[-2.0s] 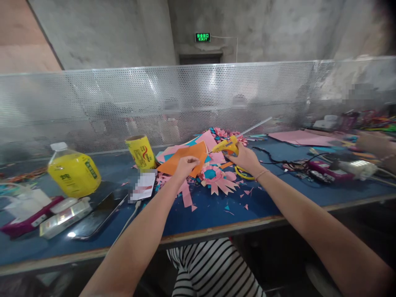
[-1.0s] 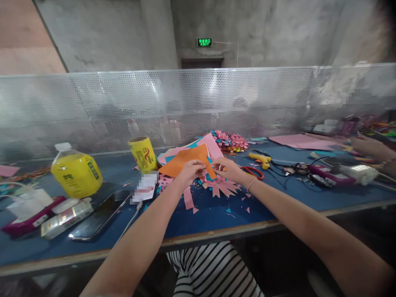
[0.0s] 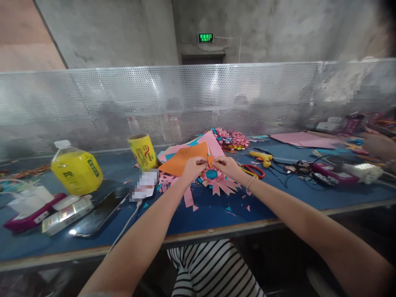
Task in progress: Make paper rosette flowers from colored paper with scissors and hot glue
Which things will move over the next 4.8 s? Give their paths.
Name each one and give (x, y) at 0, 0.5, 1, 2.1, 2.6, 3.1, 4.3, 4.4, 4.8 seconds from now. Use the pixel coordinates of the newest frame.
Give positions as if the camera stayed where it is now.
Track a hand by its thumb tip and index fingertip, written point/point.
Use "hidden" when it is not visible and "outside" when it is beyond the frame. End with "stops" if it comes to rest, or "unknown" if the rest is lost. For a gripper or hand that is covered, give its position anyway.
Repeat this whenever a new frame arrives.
yellow hot glue gun: (262, 156) (262, 156) (262, 156) (262, 156) hidden hidden (229, 146) (229, 146) (247, 143)
left hand: (207, 167)/(208, 166) (209, 167)/(210, 167) (216, 166)/(212, 165) (215, 166)/(213, 167) (207, 164)/(204, 167) (206, 163)/(203, 167) (205, 163)/(203, 166) (205, 161)/(202, 165) (205, 158)/(202, 159)
right hand: (212, 164)/(215, 168) (212, 163)/(217, 162) (215, 159)/(218, 160) (216, 158)/(219, 158) unknown

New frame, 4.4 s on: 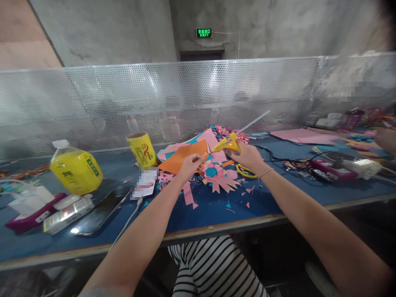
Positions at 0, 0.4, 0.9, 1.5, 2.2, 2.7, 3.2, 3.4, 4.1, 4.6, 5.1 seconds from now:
yellow hot glue gun: (228, 144) (246, 140) (280, 152) stops
small orange paper strip: (205, 158) (202, 158) (205, 149) (210, 149) (215, 155) (216, 150) (224, 144) (229, 139) (226, 146) stops
pink and blue paper rosette: (215, 175) (215, 175) (215, 175) (215, 175) (214, 174) (212, 172) (215, 168) (213, 165) (210, 161) (213, 163) (213, 162)
left hand: (205, 159)/(201, 163) (204, 156)/(201, 157) (206, 167)/(208, 154) (211, 165)/(214, 156) (209, 178)/(199, 178) (209, 170)/(202, 165) (211, 169)/(207, 161) (208, 165)/(202, 158) (204, 158)/(198, 155) (210, 159)/(204, 154) (209, 159)/(205, 156)
right hand: (230, 152)/(234, 145) (245, 149)/(253, 142) unknown

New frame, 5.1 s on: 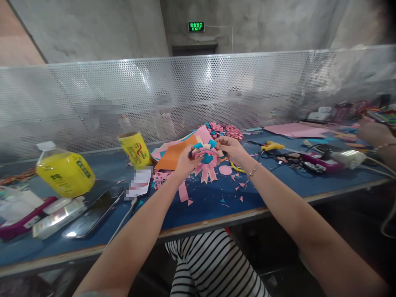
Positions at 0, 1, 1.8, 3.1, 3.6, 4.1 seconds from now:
small orange paper strip: (218, 144) (210, 149) (209, 151) (215, 140) (214, 141) (217, 144)
pink and blue paper rosette: (207, 159) (199, 148) (200, 148) (203, 149) (206, 157) (208, 159)
left hand: (203, 156)/(198, 153) (192, 153)/(197, 155) (195, 152)/(199, 155) (195, 152)/(195, 152) (201, 154)/(193, 155) unknown
right hand: (214, 145)/(215, 143) (215, 157)/(212, 152) (212, 157)/(204, 154) (211, 150)/(212, 137) (218, 141)/(214, 138) (217, 142)/(217, 142)

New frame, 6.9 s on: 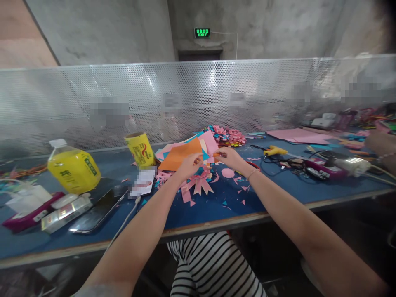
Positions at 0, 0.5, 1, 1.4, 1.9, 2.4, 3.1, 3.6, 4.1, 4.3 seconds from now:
yellow hot glue gun: (275, 151) (275, 151) (275, 151) (276, 151) (277, 152) (268, 145) (248, 130) (228, 139) (222, 146) (222, 146)
small orange paper strip: (217, 157) (207, 161) (199, 162) (197, 164) (196, 165) (193, 163) (193, 162) (194, 160) stops
left hand: (201, 164)/(204, 158) (203, 162)/(205, 160) (196, 157)/(193, 154) (194, 158)/(189, 152) (197, 159)/(196, 157) (195, 157)/(194, 154) stops
right hand: (215, 157)/(211, 156) (207, 164)/(201, 160) (231, 148)/(230, 152) (263, 153)/(267, 151) (265, 148)/(264, 152) unknown

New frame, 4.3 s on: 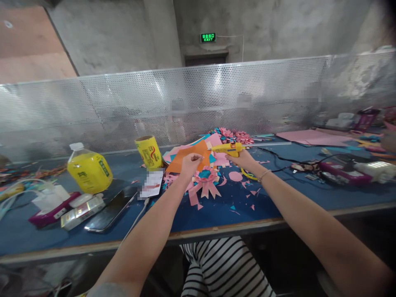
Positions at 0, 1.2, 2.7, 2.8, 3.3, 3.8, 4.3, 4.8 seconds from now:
yellow hot glue gun: (230, 148) (230, 148) (243, 161) (247, 162) stops
small orange paper strip: (203, 162) (203, 161) (202, 162) (205, 162) (212, 165) (211, 159) (213, 156) (215, 157)
left hand: (202, 159)/(202, 159) (203, 158)/(202, 159) (203, 156)/(200, 157) (205, 157)/(201, 157) (211, 159)/(206, 159) (211, 158)/(206, 159) (212, 160)/(209, 159) (215, 160)/(211, 161)
right hand: (225, 157)/(227, 158) (230, 157)/(230, 158) (240, 161)/(244, 161) unknown

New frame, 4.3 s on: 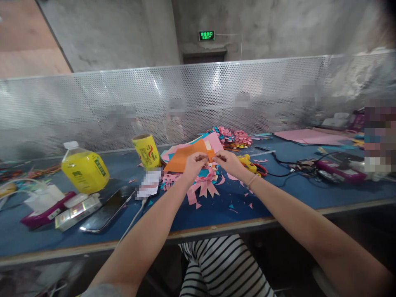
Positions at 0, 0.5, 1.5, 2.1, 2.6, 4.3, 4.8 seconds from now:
yellow hot glue gun: (246, 161) (246, 161) (246, 161) (246, 161) (246, 161) hidden (230, 143)
left hand: (210, 159)/(207, 158) (213, 159)/(210, 160) (211, 159)/(210, 160) (214, 161)/(210, 164) (213, 163)/(212, 165) (208, 160)/(204, 161) (210, 160)/(206, 162)

